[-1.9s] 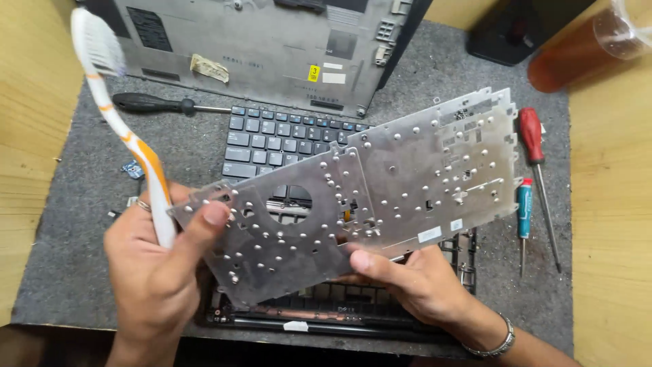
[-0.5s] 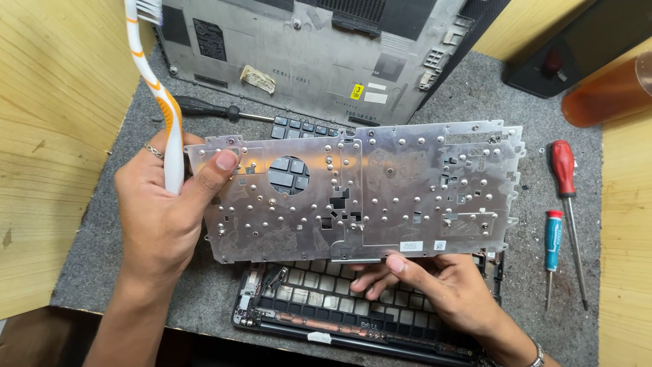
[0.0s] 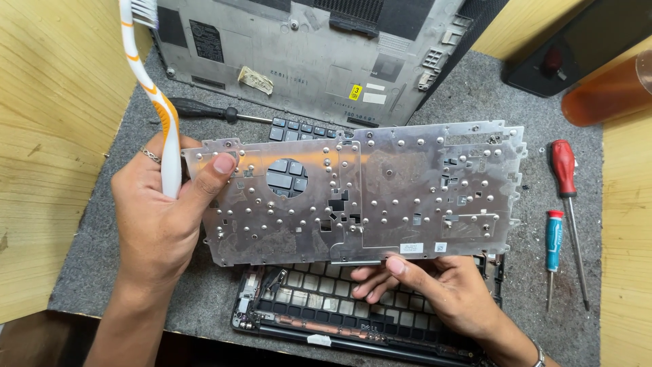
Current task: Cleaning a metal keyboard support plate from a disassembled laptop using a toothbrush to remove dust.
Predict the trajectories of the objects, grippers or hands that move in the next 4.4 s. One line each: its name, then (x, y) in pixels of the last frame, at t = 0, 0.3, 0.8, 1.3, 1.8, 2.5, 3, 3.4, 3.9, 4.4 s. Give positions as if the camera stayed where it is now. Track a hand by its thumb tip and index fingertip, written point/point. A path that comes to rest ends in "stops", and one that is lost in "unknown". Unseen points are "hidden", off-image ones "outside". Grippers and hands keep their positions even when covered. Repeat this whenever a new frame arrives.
perforated metal keyboard support plate: (357, 196) (356, 197) (356, 199) (429, 204) (408, 311) (407, 309) (404, 309) stops
orange and white toothbrush: (155, 94) (153, 94) (155, 94) (311, 268) (307, 330) (267, 312) (242, 327) outside outside (206, 312)
left hand: (226, 157)/(206, 163) (228, 159)/(208, 167) (229, 159)/(206, 168) (296, 308)/(288, 304) (279, 343)/(275, 337) (267, 349)/(266, 344) outside outside outside (214, 348)/(213, 338)
right hand: (392, 261)/(367, 279) (393, 262)/(369, 281) (392, 263)/(367, 281) (462, 221)/(479, 172) (401, 259)/(377, 232) (396, 257)/(378, 246) (392, 257)/(378, 245) (394, 256)/(381, 245) (389, 263)/(380, 252) (392, 260)/(379, 251)

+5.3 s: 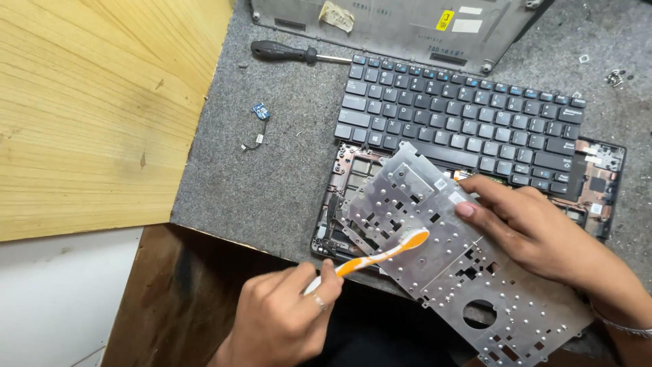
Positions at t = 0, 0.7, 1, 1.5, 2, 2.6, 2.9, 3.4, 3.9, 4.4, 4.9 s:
perforated metal keyboard support plate: (469, 261) (470, 264) (469, 263) (468, 263) (468, 264) (468, 266) (471, 264) (469, 261) (459, 248) (465, 251) (465, 253)
orange and white toothbrush: (354, 265) (320, 154) (345, 176) (309, 155) (328, 181) (360, 245) (378, 254) (304, 153) (444, 275) (447, 278) (332, 161)
left hand: (320, 281)/(326, 263) (303, 172)/(310, 170) (323, 190)/(328, 188) (299, 179)/(302, 172) (315, 207)/(322, 205) (320, 232)/(324, 226) (336, 247)/(341, 237) (301, 181)/(295, 180) (400, 273)/(407, 259) (409, 267)/(408, 257) (322, 188)/(316, 185)
right hand: (462, 208)/(453, 203) (457, 213)/(446, 205) (456, 212)/(445, 206) (456, 212)/(446, 207) (456, 213)/(441, 202) (459, 213)/(442, 198) (460, 213)/(445, 199) (463, 210)/(449, 208) (489, 187)/(450, 181) (488, 188)/(458, 184) (478, 183)/(469, 202)

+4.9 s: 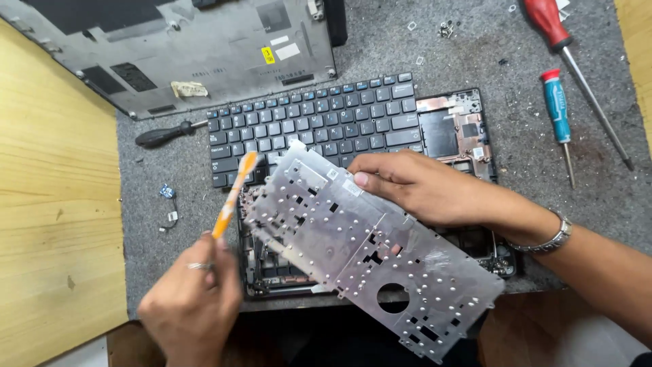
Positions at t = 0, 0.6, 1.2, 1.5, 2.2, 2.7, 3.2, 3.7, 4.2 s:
perforated metal keyboard support plate: (372, 248) (342, 179) (355, 154) (342, 111) (265, 72) (271, 87) (287, 141) (285, 147) (302, 151)
orange and white toothbrush: (224, 217) (317, 168) (381, 154) (414, 79) (444, 109) (381, 150) (403, 169) (405, 152) (359, 232)
left hand: (223, 245)/(218, 243) (308, 196)/(303, 193) (319, 147)/(311, 125) (314, 107)/(333, 89) (236, 72)/(252, 66) (218, 69)/(252, 65) (265, 101)/(293, 86) (265, 107)/(297, 79) (270, 108)/(305, 79)
right hand: (353, 183)/(362, 199) (384, 123)/(346, 111) (404, 132)/(382, 103) (474, 56)/(420, 46) (424, 116)/(439, 98) (389, 157)/(378, 140) (415, 180)/(406, 156) (418, 179)/(401, 175) (388, 230)/(366, 217)

